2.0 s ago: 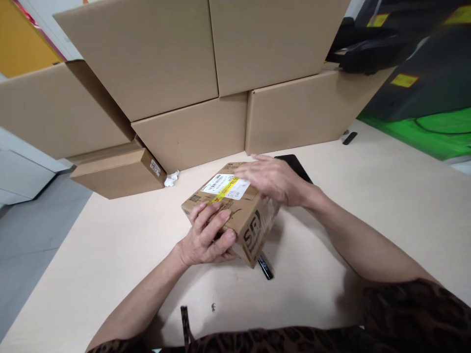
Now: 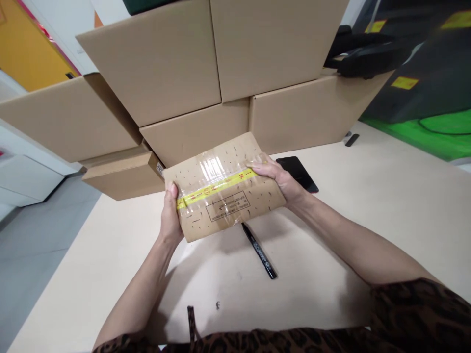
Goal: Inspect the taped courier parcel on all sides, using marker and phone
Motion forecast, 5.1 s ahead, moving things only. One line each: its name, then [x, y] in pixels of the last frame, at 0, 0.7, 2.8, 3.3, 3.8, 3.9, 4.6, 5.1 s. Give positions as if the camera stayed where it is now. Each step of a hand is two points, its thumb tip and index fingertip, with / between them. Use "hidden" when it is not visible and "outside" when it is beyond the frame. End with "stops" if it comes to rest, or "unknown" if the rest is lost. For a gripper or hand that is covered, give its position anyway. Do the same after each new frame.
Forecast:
small SF Express parcel with yellow tape: [222, 188] [193, 184] [215, 205] [206, 176] [210, 171] [211, 173] [211, 168] [186, 191]
left hand: [174, 180]/[184, 174] [247, 241]/[221, 185] [148, 201]/[161, 170] [136, 192]/[147, 159] [178, 204]/[148, 168] [166, 192]/[155, 172] [184, 183]/[173, 177] [210, 215]/[182, 177]
right hand: [248, 164]/[241, 153] [215, 172]/[221, 146] [236, 167]/[236, 170] [239, 161]/[237, 161] [236, 162]/[234, 171] [237, 163]/[233, 171] [219, 180]/[235, 137] [207, 217]/[217, 160]

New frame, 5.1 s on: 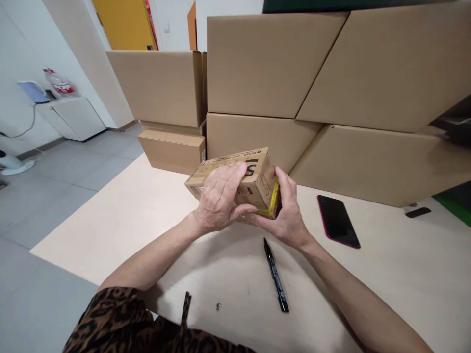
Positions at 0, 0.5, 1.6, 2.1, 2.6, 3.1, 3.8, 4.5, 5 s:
small SF Express parcel with yellow tape: [235, 182] [240, 182] [251, 193] [261, 179] [257, 187] [264, 186] [259, 182] [260, 184] [265, 184]
left hand: [254, 216]/[248, 167] [218, 176]/[223, 159] [238, 225]/[247, 162] [238, 224]/[235, 141] [228, 188]/[218, 135] [233, 202]/[220, 137] [239, 217]/[225, 136] [233, 206]/[216, 130] [224, 197]/[219, 137]
right hand: [243, 215]/[275, 166] [245, 213]/[276, 165] [258, 225]/[287, 162] [267, 222]/[297, 153] [285, 215]/[296, 148] [282, 219]/[310, 145] [270, 221]/[283, 153] [279, 222]/[283, 157] [301, 214]/[321, 139]

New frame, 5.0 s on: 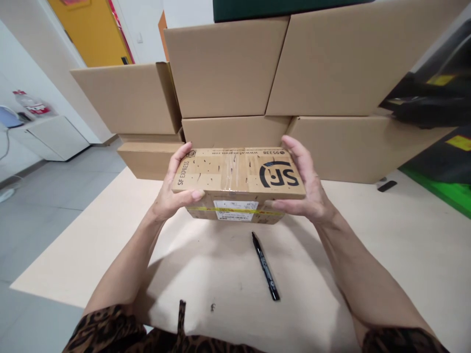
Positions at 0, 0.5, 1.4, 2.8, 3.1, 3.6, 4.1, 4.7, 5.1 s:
small SF Express parcel with yellow tape: [237, 182] [241, 185] [243, 184] [246, 188] [246, 197] [243, 179] [235, 187] [244, 195] [246, 193]
left hand: [200, 201]/[191, 144] [221, 220]/[213, 157] [226, 218]/[217, 157] [221, 199]/[204, 153] [243, 237]/[237, 175] [231, 216]/[218, 159] [221, 200]/[209, 157] [230, 202]/[219, 178] [222, 203]/[216, 172]

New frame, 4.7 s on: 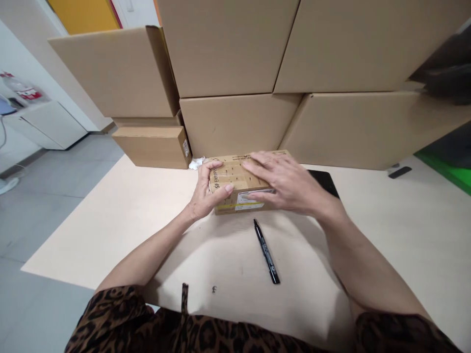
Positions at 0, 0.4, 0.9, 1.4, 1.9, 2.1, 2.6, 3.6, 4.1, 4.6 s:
small SF Express parcel with yellow tape: [247, 181] [248, 180] [247, 174] [252, 177] [250, 191] [250, 188] [255, 174] [270, 167] [265, 162] [260, 158]
left hand: [231, 189]/[220, 164] [223, 190]/[217, 158] [218, 184]/[213, 161] [244, 215]/[212, 164] [239, 218]/[246, 205] [242, 218]/[233, 186] [212, 168]/[226, 163] [214, 170]/[235, 179] unknown
right hand: [246, 197]/[242, 165] [265, 192]/[260, 154] [271, 172]/[267, 135] [238, 223]/[221, 165] [272, 166]/[267, 164] [283, 159]/[276, 149] [297, 169]/[294, 132] unknown

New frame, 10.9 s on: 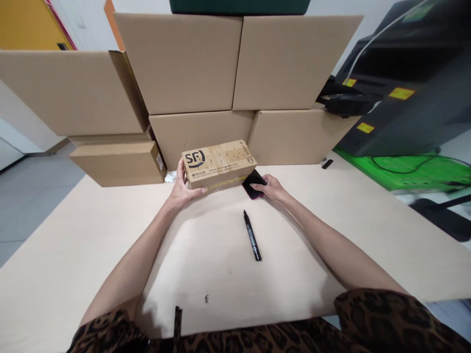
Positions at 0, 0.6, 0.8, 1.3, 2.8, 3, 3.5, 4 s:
black smartphone with red edges: hidden [287, 168] [280, 172] [275, 166] [248, 169] [248, 169] [250, 166] [270, 166]

